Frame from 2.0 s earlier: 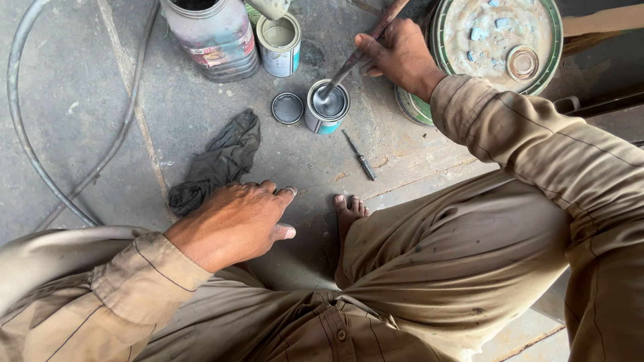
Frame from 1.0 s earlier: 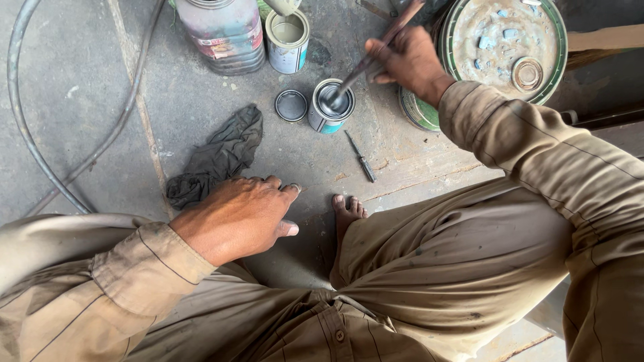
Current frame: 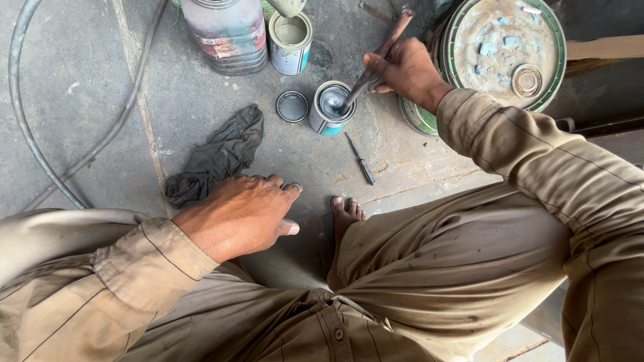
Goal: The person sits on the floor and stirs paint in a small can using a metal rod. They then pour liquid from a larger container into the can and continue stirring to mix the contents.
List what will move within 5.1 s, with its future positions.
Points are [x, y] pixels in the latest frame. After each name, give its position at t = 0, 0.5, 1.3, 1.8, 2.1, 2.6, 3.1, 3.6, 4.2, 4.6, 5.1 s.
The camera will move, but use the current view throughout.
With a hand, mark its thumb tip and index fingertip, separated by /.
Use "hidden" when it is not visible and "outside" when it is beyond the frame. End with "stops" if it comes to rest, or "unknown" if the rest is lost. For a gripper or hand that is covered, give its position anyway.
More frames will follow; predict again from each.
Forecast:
rusty metal stirring rod: [377, 58] [378, 52] [377, 54] [371, 61] [369, 56] [372, 55] [373, 63] [374, 52] [374, 39] [360, 45] [358, 39]
left hand: [293, 231]/[286, 200] [292, 233]/[288, 199] [293, 232]/[288, 199] [293, 232]/[288, 199] [293, 231]/[290, 195] [286, 229]/[288, 185] [319, 210]/[329, 174] [375, 186]/[380, 152] [260, 214]/[260, 171] [265, 210]/[267, 168] [265, 213]/[266, 172]
right hand: [369, 58]/[374, 71] [370, 50]/[373, 60] [370, 53]/[373, 61] [362, 63]/[367, 71] [361, 60]/[365, 68] [357, 59]/[362, 67] [362, 64]/[373, 63] [334, 99]/[343, 92] [363, 43]/[367, 47] [357, 42]/[362, 47] [356, 35]/[360, 39]

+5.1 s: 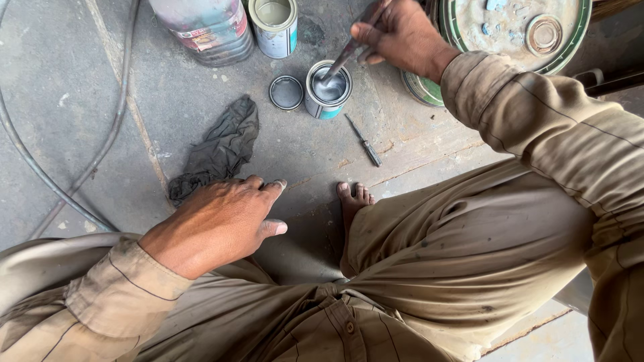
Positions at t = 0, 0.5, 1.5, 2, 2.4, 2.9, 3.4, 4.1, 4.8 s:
rusty metal stirring rod: [359, 36] [365, 33] [358, 34] [361, 44] [363, 40] [374, 36] [377, 28] [363, 26] [394, 11]
small can of gray paint: [328, 89] [328, 89] [328, 89] [328, 89] [328, 89] [328, 89] [328, 89] [328, 89] [341, 85]
left hand: [280, 230]/[277, 187] [281, 230]/[278, 187] [284, 230]/[280, 188] [284, 230]/[282, 186] [283, 231]/[280, 187] [285, 230]/[281, 188] [285, 232]/[280, 190] [297, 240]/[292, 199] [307, 247]/[297, 215]
right hand: [357, 32]/[361, 35] [359, 32]/[365, 33] [351, 29]/[360, 33] [352, 42]/[364, 52] [352, 40]/[364, 49] [362, 39]/[369, 42] [369, 36]/[375, 34] [324, 144]/[333, 70] [327, 101]/[357, 56]

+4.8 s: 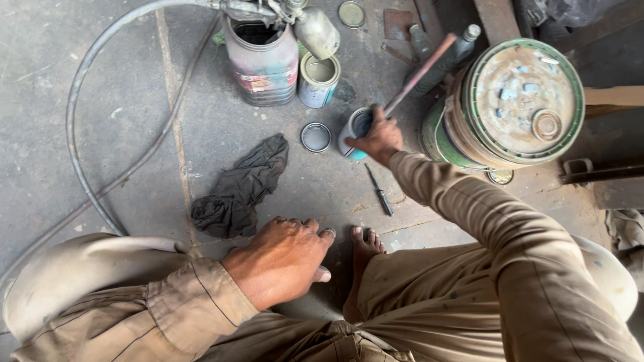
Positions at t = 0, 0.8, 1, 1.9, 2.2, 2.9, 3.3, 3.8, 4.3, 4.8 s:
rusty metal stirring rod: [414, 80] [427, 58] [425, 60] [447, 69] stops
small can of gray paint: [359, 133] [376, 101] [373, 105] [392, 103] stops
paint spray gun with cup: [300, 20] [300, 20] [300, 20] [300, 20] [300, 20] [316, 22] [304, 16] outside outside outside
left hand: [326, 278]/[318, 247] [326, 272]/[320, 239] [324, 271]/[316, 241] [321, 265]/[312, 234] [320, 255]/[311, 228] [273, 19]/outside [257, 15]/[253, 0] outside outside outside
right hand: [345, 145]/[375, 110] [359, 111]/[408, 63] [354, 117]/[399, 68] [311, 98]/[341, 59] [315, 105]/[344, 62] [304, 97]/[333, 55] [318, 80]/[343, 35] [372, 60]/[372, 28] [346, 86]/[340, 84] [345, 102]/[339, 94]

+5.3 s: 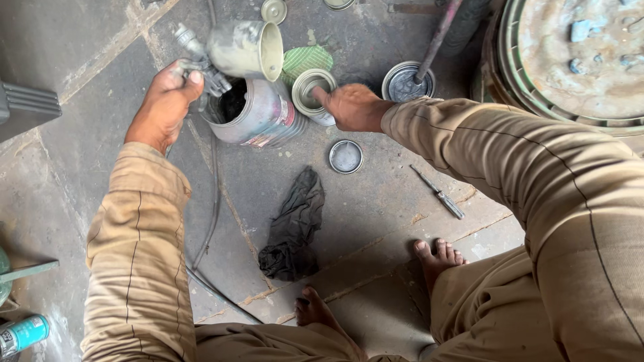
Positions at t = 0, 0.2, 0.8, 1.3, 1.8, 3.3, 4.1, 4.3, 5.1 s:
paint spray gun with cup: [221, 52] [215, 51] [215, 48] [233, 70] [228, 77] [170, 106] [139, 132] [145, 149] [182, 141]
left hand: [201, 75]/[207, 70] [198, 72]/[205, 64] [203, 73]/[210, 60] [203, 82]/[201, 75] [198, 91]/[197, 83] [131, 121]/[150, 137] [95, 131]/[110, 119] [83, 129]/[97, 118] [140, 150]/[139, 158]
right hand: [341, 115]/[320, 92] [343, 114]/[319, 99] [265, 106]/[257, 91] [323, 120]/[314, 105] [322, 89]/[310, 65] [258, 59]/[271, 64] [283, 107]/[274, 45] [314, 113]/[290, 60] [197, 181]/[193, 188]

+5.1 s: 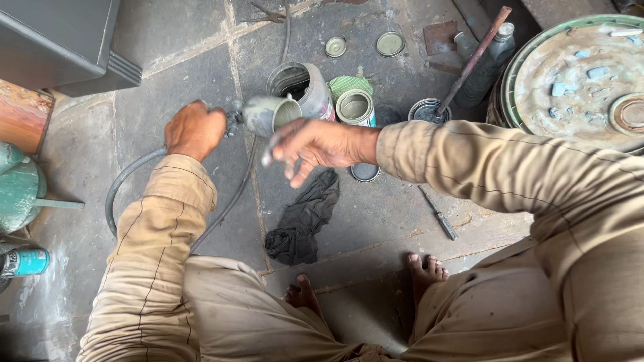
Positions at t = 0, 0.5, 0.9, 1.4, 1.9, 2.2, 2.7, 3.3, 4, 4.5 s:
paint spray gun with cup: [254, 117] [263, 127] [259, 119] [286, 135] [286, 148] [293, 136] [272, 127] [279, 148] [269, 141] [297, 170]
left hand: [217, 113]/[209, 119] [228, 131]/[223, 145] [229, 123]/[228, 139] [255, 132]/[249, 146] [275, 144]/[270, 159] [267, 135]/[263, 148] [239, 123]/[233, 130] [250, 146]/[239, 159] [248, 140]/[248, 151] [298, 164]/[298, 180]
right hand: [279, 153]/[269, 159] [338, 152]/[324, 136] [382, 137]/[358, 118] [394, 133]/[395, 82] [398, 118]/[379, 84] [384, 124]/[373, 88] [300, 173]/[294, 170] [340, 172]/[333, 161] [382, 132]/[365, 110] [386, 121]/[378, 104]

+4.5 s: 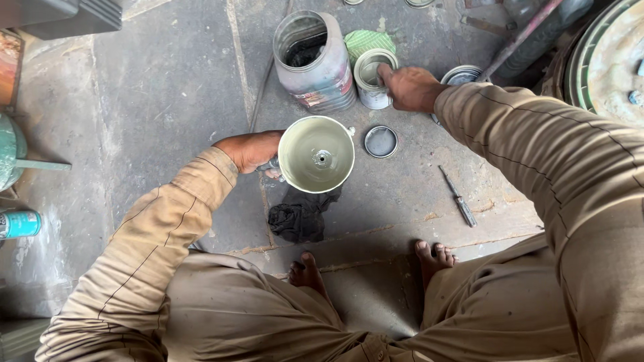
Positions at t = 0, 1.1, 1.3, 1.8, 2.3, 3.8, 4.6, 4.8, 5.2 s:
small can of pale green paint: [375, 78] [375, 78] [375, 78] [375, 78] [375, 78] [375, 78] [408, 102] [416, 103] [442, 163]
paint spray gun with cup: [300, 156] [273, 113] [274, 104] [288, 36] [337, 13] hidden [290, 68] stops
left hand: [301, 149]/[301, 166] [243, 114]/[242, 130] [244, 111]/[244, 129] [244, 39]/[247, 41] [305, 53]/[294, 22] [337, 127]/[350, 117] [375, 117]/[404, 84] [391, 123]/[396, 78] [443, 184]/[419, 145]
right hand: [394, 98]/[386, 79] [321, 169]/[328, 155] [342, 130]/[336, 120] [394, 87]/[387, 28] [400, 85]/[380, 42] [452, 186]/[442, 157] [590, 176]/[507, 155] [600, 179]/[515, 154] outside/[558, 146]

